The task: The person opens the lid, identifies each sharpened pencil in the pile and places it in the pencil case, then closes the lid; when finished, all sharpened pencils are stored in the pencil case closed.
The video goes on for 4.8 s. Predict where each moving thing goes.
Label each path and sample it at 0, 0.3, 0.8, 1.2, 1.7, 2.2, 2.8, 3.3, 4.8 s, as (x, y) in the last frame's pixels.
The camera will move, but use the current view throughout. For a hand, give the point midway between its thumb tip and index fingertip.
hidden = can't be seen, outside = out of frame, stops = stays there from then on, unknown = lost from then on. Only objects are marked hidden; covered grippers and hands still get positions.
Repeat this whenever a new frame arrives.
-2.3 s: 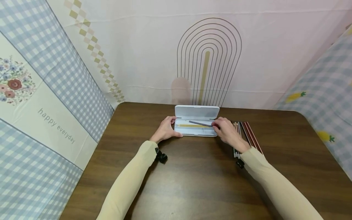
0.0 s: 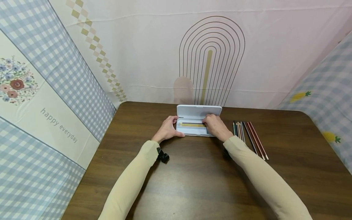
pink-red pencil: (241, 140) (241, 140) (241, 140) (241, 140) (241, 140) (241, 140) (242, 140) (242, 140) (227, 131)
right hand: (207, 124) (208, 123) (220, 124) (233, 130) (243, 140) (245, 146) (249, 148) (248, 147) (236, 138)

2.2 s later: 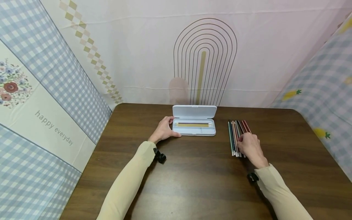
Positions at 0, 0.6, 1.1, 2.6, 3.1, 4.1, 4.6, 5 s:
pink-red pencil: (236, 138) (236, 138) (237, 138) (222, 129) (208, 126) (193, 121) stops
right hand: (240, 144) (243, 145) (242, 145) (231, 136) (220, 131) (203, 121) stops

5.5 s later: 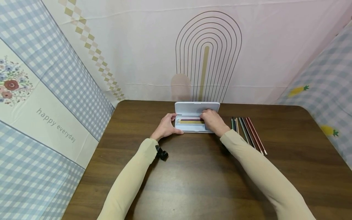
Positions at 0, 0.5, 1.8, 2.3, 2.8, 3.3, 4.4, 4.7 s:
black pencil: hidden hidden hidden (236, 136) (237, 136) (238, 136) (226, 127) (216, 123)
right hand: (205, 119) (207, 120) (234, 134) (240, 138) (242, 139) (240, 138) (232, 132) (226, 128)

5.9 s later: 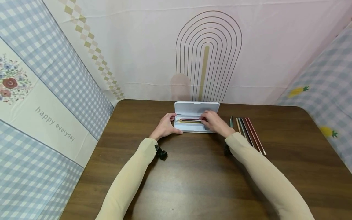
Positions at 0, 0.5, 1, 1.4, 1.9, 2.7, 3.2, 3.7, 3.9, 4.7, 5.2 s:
teal green pencil: (231, 125) (231, 125) (231, 125) (231, 125) (231, 125) (231, 125) (234, 136) (234, 136) (234, 136) (232, 125) (215, 123)
right hand: (202, 120) (199, 121) (199, 121) (201, 121) (210, 120) (227, 133) (234, 135) (234, 134) (233, 135) (234, 130) (221, 126)

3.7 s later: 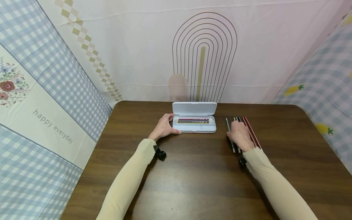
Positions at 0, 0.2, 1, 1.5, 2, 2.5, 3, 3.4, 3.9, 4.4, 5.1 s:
teal green pencil: (230, 134) (230, 134) (228, 123) (211, 122) (195, 120) (192, 119) stops
right hand: (232, 133) (231, 134) (231, 129) (218, 126) (203, 120) (197, 118) (196, 119) (196, 119) (196, 120) (204, 107) (213, 111)

